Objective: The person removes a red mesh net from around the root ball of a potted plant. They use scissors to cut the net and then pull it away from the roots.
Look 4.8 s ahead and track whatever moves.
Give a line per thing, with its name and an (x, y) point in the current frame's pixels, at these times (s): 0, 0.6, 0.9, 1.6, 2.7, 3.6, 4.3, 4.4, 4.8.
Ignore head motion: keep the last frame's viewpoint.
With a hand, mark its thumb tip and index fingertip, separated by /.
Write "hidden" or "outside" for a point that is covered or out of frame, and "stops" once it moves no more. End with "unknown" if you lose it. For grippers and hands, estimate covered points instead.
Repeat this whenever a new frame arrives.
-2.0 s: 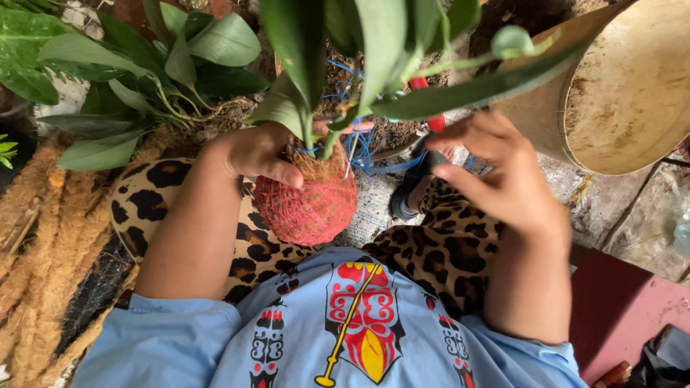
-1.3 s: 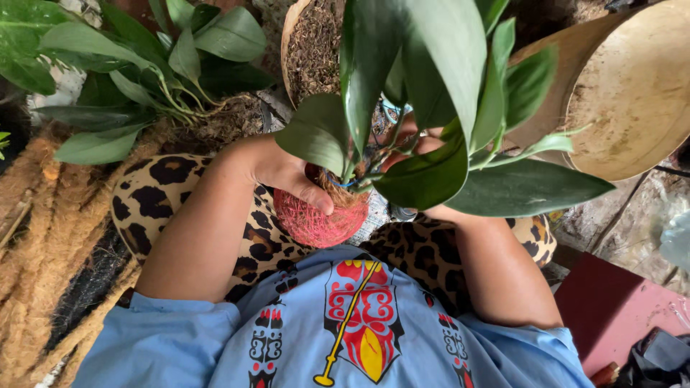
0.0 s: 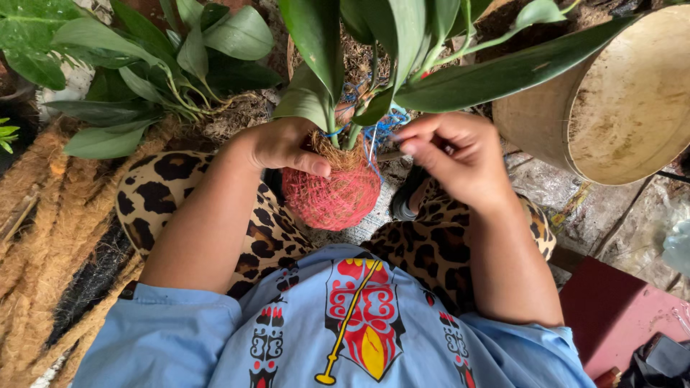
leafy plant with red-wrapped root ball: (333, 175) (338, 176) (339, 174) (334, 178) (336, 184) (317, 176) (285, 174) (282, 173) (293, 180)
blue string: (383, 127) (383, 129) (384, 130) (382, 138) (377, 147) (469, 99) (467, 120) (463, 113) (331, 134)
left hand: (323, 173)/(347, 139) (322, 174)/(344, 155) (322, 174)/(350, 146) (322, 177)/(350, 147) (320, 183)/(362, 124) (292, 174)/(364, 111) (269, 178)/(312, 139) (261, 174)/(306, 135) (278, 184)/(322, 139)
right hand: (405, 146)/(402, 137) (400, 141)/(408, 119) (396, 136)/(403, 133) (399, 147)/(399, 149) (390, 155)/(384, 140) (640, 53)/(632, 69) unknown

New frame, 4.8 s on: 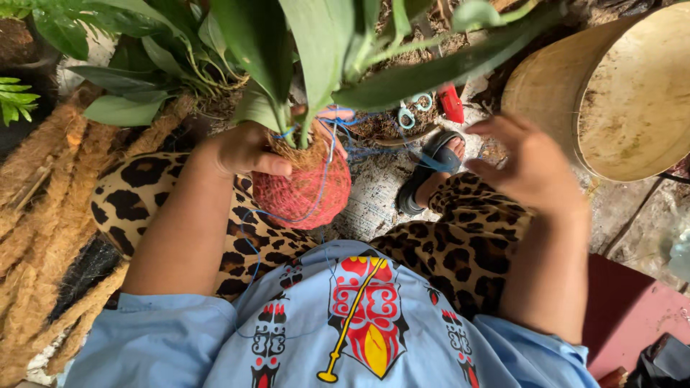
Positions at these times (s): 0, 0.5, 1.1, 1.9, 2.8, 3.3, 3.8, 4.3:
leafy plant with red-wrapped root ball: (302, 172) (325, 194) (325, 191) (328, 194) (329, 164) (331, 152) (325, 176) (318, 187)
blue string: (343, 127) (373, 149) (374, 140) (379, 146) (361, 134) (363, 119) (371, 122) (372, 133)
left hand: (286, 175)/(332, 131) (314, 194)/(356, 153) (313, 198)/(357, 122) (321, 196)/(357, 153) (328, 160)/(343, 130) (331, 146)/(326, 86) (318, 164)/(349, 131) (311, 170)/(355, 140)
right hand: (471, 167)/(472, 139) (366, 166)/(378, 128) (458, 129)/(449, 112) (373, 158)/(382, 140) (368, 174)/(376, 165) (382, 151)/(381, 145) (379, 143)/(387, 93) (388, 118)/(381, 115)

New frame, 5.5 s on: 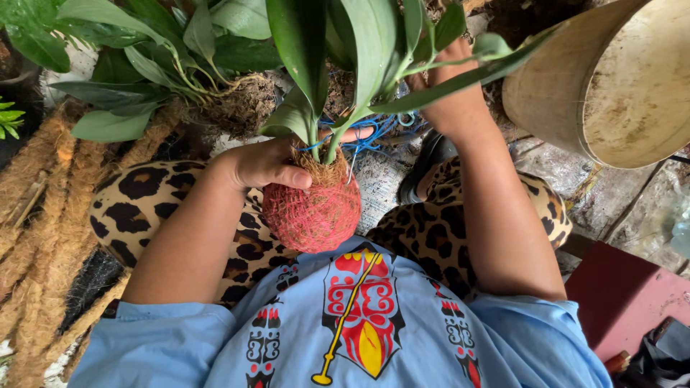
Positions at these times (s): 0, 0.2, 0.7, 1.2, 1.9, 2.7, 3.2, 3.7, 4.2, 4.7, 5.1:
leafy plant with red-wrapped root ball: (316, 196) (317, 193) (325, 189) (334, 195) (330, 172) (337, 174) (363, 165) (356, 173) (355, 151) (313, 100) (321, 94)
blue string: (372, 131) (371, 133) (364, 128) (376, 149) (363, 101) (362, 107) (388, 91) (357, 102) (326, 70) (258, 40) (283, 27)
red-handled knife: (441, 79) (441, 79) (441, 79) (441, 79) (441, 79) (441, 79) (441, 79) (441, 79) (441, 79) (445, 67) (443, 55)
left hand: (307, 187)/(361, 137) (307, 183)/(356, 134) (319, 184)/(349, 149) (329, 192)/(363, 155) (322, 161)/(348, 109) (331, 171)/(352, 144) (368, 162)/(363, 133) (361, 149)/(386, 124) (334, 106)/(367, 91) (277, 55)/(298, 53) (297, 52)/(313, 51)
right hand: (415, 68)/(421, 39) (438, 76)/(432, 66) (371, 150)/(380, 135) (398, 152)/(400, 157) (372, 173)/(378, 158) (372, 111)/(378, 92) (400, 106)/(412, 68) (364, 105)/(366, 92) (356, 74)/(341, 73) (454, 91)/(468, 58) (453, 78)/(462, 53)

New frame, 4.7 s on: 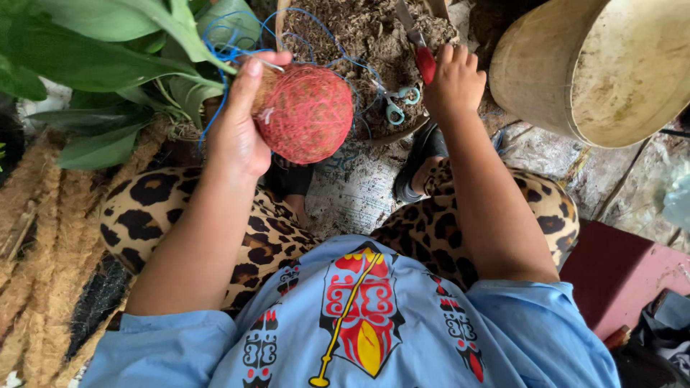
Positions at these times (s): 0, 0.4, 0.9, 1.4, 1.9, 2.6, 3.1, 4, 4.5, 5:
leafy plant with red-wrapped root ball: (293, 107) (301, 100) (316, 111) (310, 118) (308, 113) (311, 107) (312, 108) (282, 88) (296, 98) (306, 98)
blue string: (232, 52) (255, 36) (290, 36) (302, 57) (321, 45) (315, 39) (302, 33) (236, 28) (288, 27) (289, 28)
red-handled knife: (425, 61) (423, 50) (389, 151) (354, 175) (355, 179) (358, 169) (355, 165) (410, 113) (421, 33) (413, 44)
left hand: (252, 65)/(274, 61) (272, 61)/(288, 57) (291, 66)/(308, 55) (309, 82)/(304, 68) (295, 74)/(297, 68) (288, 58)/(290, 70) (273, 46)/(286, 68) (219, 27)/(241, 57) (238, 33)/(256, 59) (246, 30)/(265, 57)
right hand: (437, 84)/(448, 50) (435, 71)/(441, 46) (397, 172)/(375, 153) (365, 189)/(366, 178) (363, 189)/(371, 183) (367, 177)/(369, 165) (365, 174)/(366, 162) (414, 123)/(417, 121) (426, 49)/(435, 26) (398, 112)/(408, 86)

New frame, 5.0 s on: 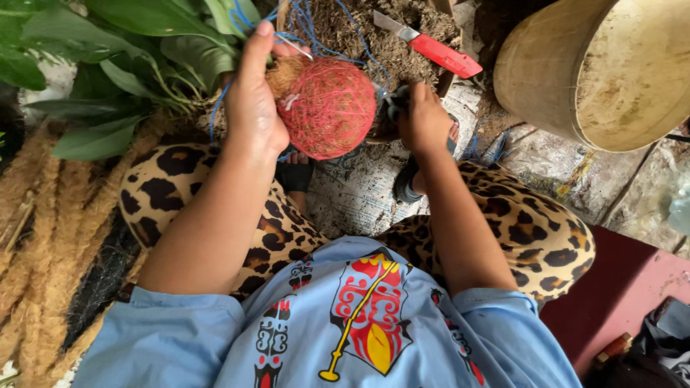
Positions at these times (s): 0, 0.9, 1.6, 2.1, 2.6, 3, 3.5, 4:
leafy plant with red-wrapped root ball: (316, 99) (318, 111) (316, 115) (318, 117) (319, 118) (318, 117) (321, 123) (329, 128)
blue string: (302, 30) (298, 38) (294, 36) (298, 38) (301, 39) (303, 39) (305, 42) (318, 48)
light-blue scissors: (392, 100) (401, 211) (367, 202) (363, 200) (361, 196) (363, 199) (361, 192) (358, 192)
left hand: (260, 31)/(277, 57) (271, 42)/(285, 68) (276, 45)/(292, 71) (284, 49)/(299, 76) (287, 48)/(301, 76) (288, 51)/(300, 75) (301, 61)/(305, 68) (315, 70)/(318, 82)
right hand: (403, 116)/(414, 90) (404, 238)/(382, 189) (375, 231)/(345, 194) (372, 232)/(345, 196) (365, 227)/(347, 195) (374, 229)/(346, 198) (360, 218)/(354, 203) (364, 222)/(345, 193)

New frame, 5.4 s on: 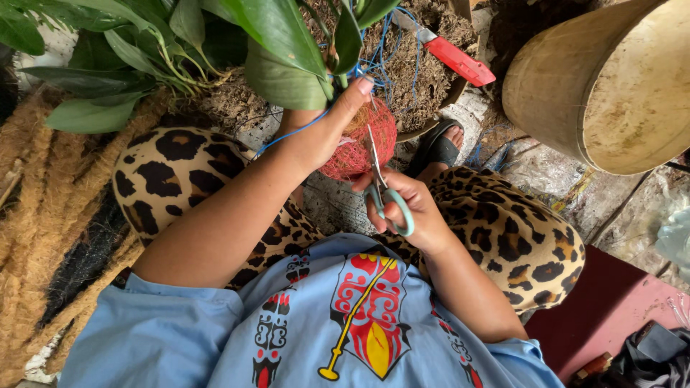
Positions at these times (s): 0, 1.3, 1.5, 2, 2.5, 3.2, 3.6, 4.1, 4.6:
leafy plant with red-wrapped root ball: (361, 127) (338, 105) (342, 111) (343, 118) (344, 120) (342, 115) (335, 112) stops
blue string: (375, 59) (337, 26) (342, 32) (347, 40) (350, 41) (345, 39) (338, 34) stops
light-blue scissors: (382, 189) (381, 213) (382, 215) (380, 215) (382, 216) (384, 214) stops
left hand: (367, 86)/(361, 76) (297, 19)/(312, 47) (308, 28)/(320, 55) (317, 36)/(327, 61) (325, 41)/(334, 67) (319, 34)/(329, 59) (312, 31)/(324, 49) (310, 29)/(319, 43) (314, 33)/(323, 50)
right hand: (389, 210)/(357, 189) (374, 246)/(359, 197) (372, 249)/(359, 197) (375, 248)/(360, 205) (380, 249)/(362, 201) (386, 252)/(362, 207) (384, 247)/(359, 208) stops

